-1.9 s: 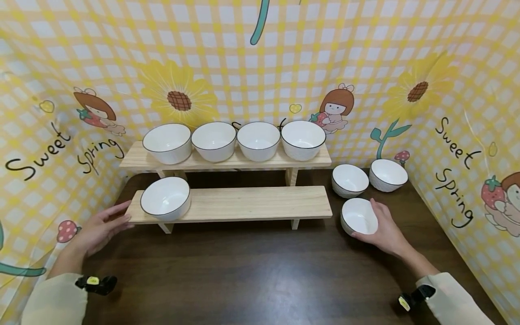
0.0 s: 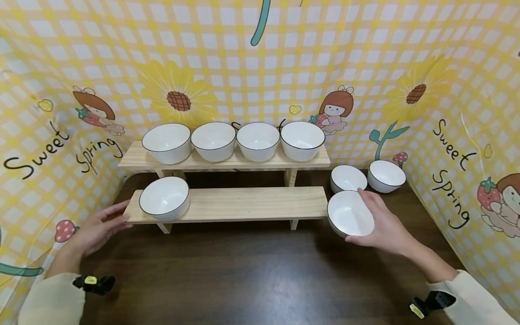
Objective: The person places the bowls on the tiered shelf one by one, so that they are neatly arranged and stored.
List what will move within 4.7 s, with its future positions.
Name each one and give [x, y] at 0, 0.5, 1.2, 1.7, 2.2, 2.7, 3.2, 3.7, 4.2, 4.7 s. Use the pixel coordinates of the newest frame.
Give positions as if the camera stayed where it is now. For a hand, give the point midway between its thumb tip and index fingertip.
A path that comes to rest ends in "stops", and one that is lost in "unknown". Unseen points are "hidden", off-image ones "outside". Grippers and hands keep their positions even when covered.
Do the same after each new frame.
white bowl with dark rim: [350, 215] [328, 213] [287, 209] [262, 209] [244, 208] [231, 205] [222, 201] [216, 199] [212, 198] [210, 198]
right hand: [341, 212] [320, 211] [279, 207] [255, 205] [237, 204] [225, 201] [216, 197] [211, 196] [207, 194] [205, 194]

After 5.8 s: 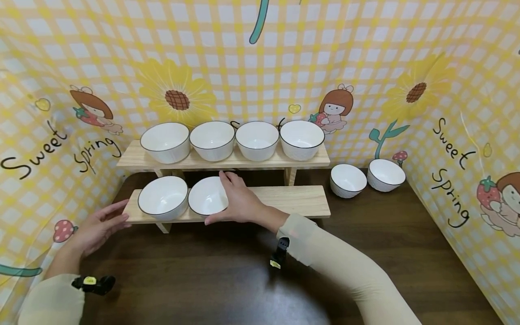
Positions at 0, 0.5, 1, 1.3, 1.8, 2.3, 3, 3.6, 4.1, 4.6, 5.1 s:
right hand: [206, 194] [217, 201] [235, 210] [254, 213] [288, 215] [323, 207] [361, 192] [376, 177] [379, 167] stops

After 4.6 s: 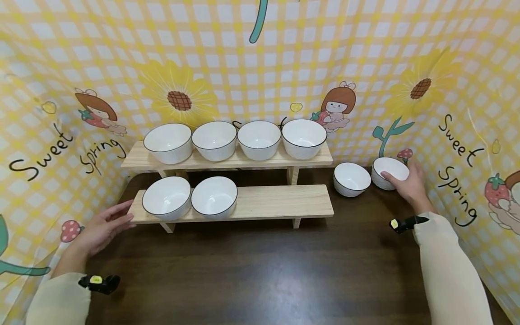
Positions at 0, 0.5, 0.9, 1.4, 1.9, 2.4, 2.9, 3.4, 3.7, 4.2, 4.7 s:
white bowl with dark rim: [389, 173] [390, 173] [389, 173] [389, 173] [390, 176] [392, 181] [399, 180] [403, 177] [401, 177] [390, 182] [370, 187]
right hand: [387, 165] [384, 169] [379, 168] [380, 170] [380, 174] [383, 175] [391, 177] [395, 174] [392, 174] [381, 180] [361, 184]

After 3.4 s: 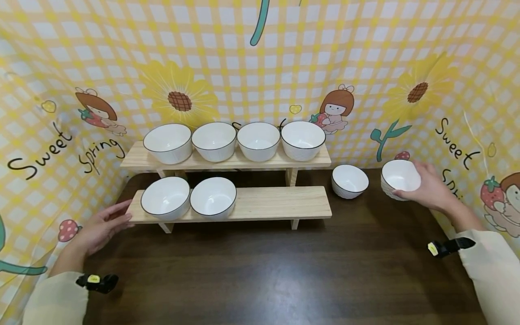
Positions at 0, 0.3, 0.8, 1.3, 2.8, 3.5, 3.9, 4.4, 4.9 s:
white bowl with dark rim: [401, 179] [398, 179] [388, 183] [368, 187] [301, 196] [279, 200] [272, 201] [266, 198] [262, 197]
right hand: [392, 176] [390, 176] [379, 181] [359, 185] [294, 194] [272, 197] [265, 197] [259, 194] [254, 192]

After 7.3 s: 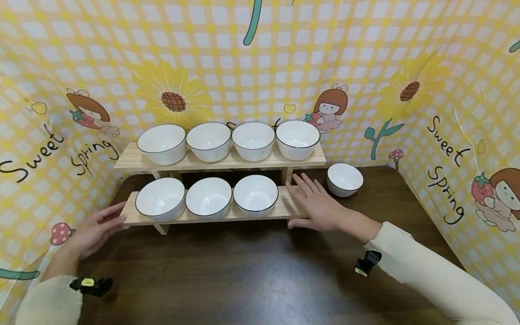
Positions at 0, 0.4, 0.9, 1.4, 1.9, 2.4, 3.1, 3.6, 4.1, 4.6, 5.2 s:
right hand: [278, 202] [298, 206] [323, 201] [339, 192] [343, 183] [341, 176] [334, 172] [332, 174] [332, 175] [334, 177] [341, 178]

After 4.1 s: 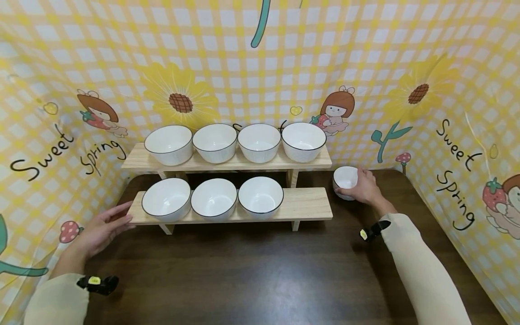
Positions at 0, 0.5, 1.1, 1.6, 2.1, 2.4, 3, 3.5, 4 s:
white bowl with dark rim: [349, 182] [351, 184] [359, 184] [362, 187] [356, 191] [349, 193] [333, 197] [316, 198] [307, 196]
right hand: [338, 178] [339, 179] [347, 181] [352, 183] [345, 188] [338, 190] [322, 194] [306, 195] [297, 194]

